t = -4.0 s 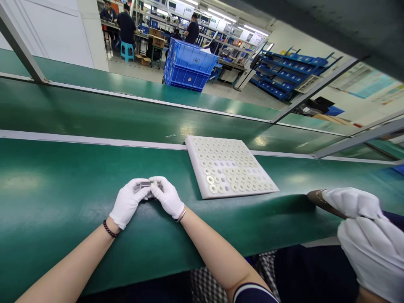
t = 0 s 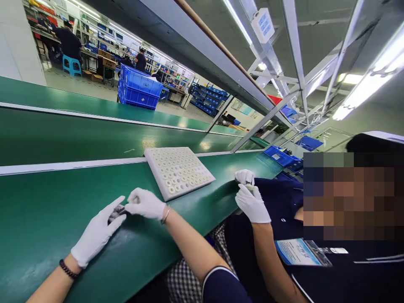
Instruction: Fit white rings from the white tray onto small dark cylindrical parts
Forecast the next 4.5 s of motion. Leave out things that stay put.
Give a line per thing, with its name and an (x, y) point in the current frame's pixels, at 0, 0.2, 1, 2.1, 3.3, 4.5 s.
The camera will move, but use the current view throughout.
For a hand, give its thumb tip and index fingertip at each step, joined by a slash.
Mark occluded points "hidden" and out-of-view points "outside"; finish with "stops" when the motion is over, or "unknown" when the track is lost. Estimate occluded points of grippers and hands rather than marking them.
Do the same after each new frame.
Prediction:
dark cylindrical part with white ring: (120, 210) (109, 204) (114, 206) (117, 204) (119, 205) hidden
left hand: (122, 212)/(122, 199) (115, 205)/(115, 201) (118, 207)/(115, 203) (117, 206)/(118, 200) (113, 208)/(117, 202) (115, 208)/(117, 205)
right hand: (127, 205)/(132, 200) (112, 201)/(116, 203) (117, 214)/(119, 202) (122, 204)/(121, 196) (128, 190)/(121, 206) (178, 171)/(176, 167)

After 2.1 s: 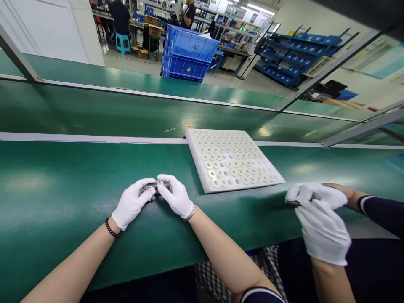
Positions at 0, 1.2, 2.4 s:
right hand: (158, 188)/(157, 179) (165, 175)/(158, 188) (227, 162)/(225, 157)

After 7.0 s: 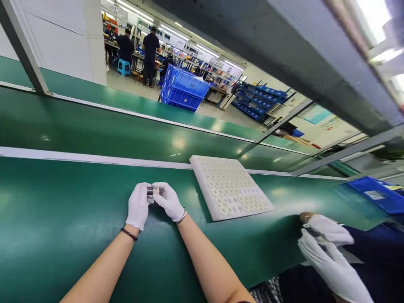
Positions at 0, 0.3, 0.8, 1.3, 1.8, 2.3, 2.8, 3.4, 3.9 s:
dark cylindrical part with white ring: (151, 191) (152, 191) (154, 193) (159, 202) (163, 201) (162, 204) (165, 204) (163, 205) (163, 209)
left hand: (144, 185)/(150, 189) (144, 186)/(150, 189) (158, 194)/(155, 190) (157, 194)/(159, 201) (166, 203)/(164, 196) (169, 207)/(163, 200) (167, 208)/(164, 197) (169, 208)/(164, 201) (168, 211)/(162, 210)
right hand: (153, 197)/(153, 187) (160, 187)/(155, 185) (162, 184)/(156, 190) (166, 197)/(159, 197) (175, 192)/(167, 202) (176, 193)/(162, 196) (177, 191)/(168, 206) (173, 194)/(167, 200) (169, 196)/(168, 197)

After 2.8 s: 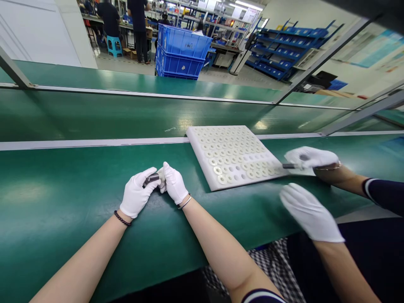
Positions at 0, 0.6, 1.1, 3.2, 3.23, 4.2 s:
left hand: (157, 180)/(155, 171) (159, 180)/(155, 175) (160, 184)/(156, 184) (160, 184)/(160, 182) (160, 184)/(160, 182) (156, 180)/(157, 171)
right hand: (165, 163)/(159, 179) (160, 166)/(158, 174) (159, 169)/(159, 170) (282, 159)/(277, 159) (289, 159)/(285, 160) (161, 175)/(160, 172)

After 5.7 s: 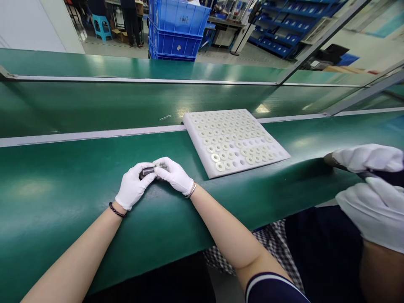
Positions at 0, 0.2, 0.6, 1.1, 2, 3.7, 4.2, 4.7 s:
dark cylindrical part with white ring: (149, 171) (149, 169) (148, 168) (150, 169) (152, 165) (145, 179) (200, 169) (253, 159)
left hand: (155, 173)/(154, 166) (154, 172)/(153, 165) (154, 170)/(152, 164) (155, 171)/(153, 166) (150, 167)/(148, 162) (144, 179)/(143, 177) unknown
right hand: (155, 170)/(154, 166) (155, 172)/(153, 162) (153, 169)/(152, 162) (156, 165)/(156, 168) (153, 173)/(153, 158) (143, 186)/(140, 173) (143, 190)/(137, 184) (241, 158)/(248, 151)

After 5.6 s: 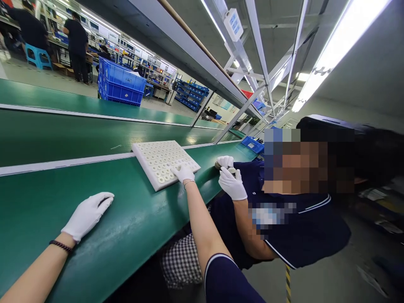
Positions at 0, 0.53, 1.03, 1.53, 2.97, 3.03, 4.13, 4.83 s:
dark cylindrical part with white ring: hidden hidden hidden (112, 194) (100, 194) (101, 193) (104, 192) (106, 192)
left hand: (113, 199)/(114, 199) (113, 198)/(116, 199) (112, 198)/(116, 198) (118, 196)/(120, 187) (91, 189)/(97, 192) (89, 189)/(95, 192) (108, 191)/(107, 188) (102, 189)/(107, 190)

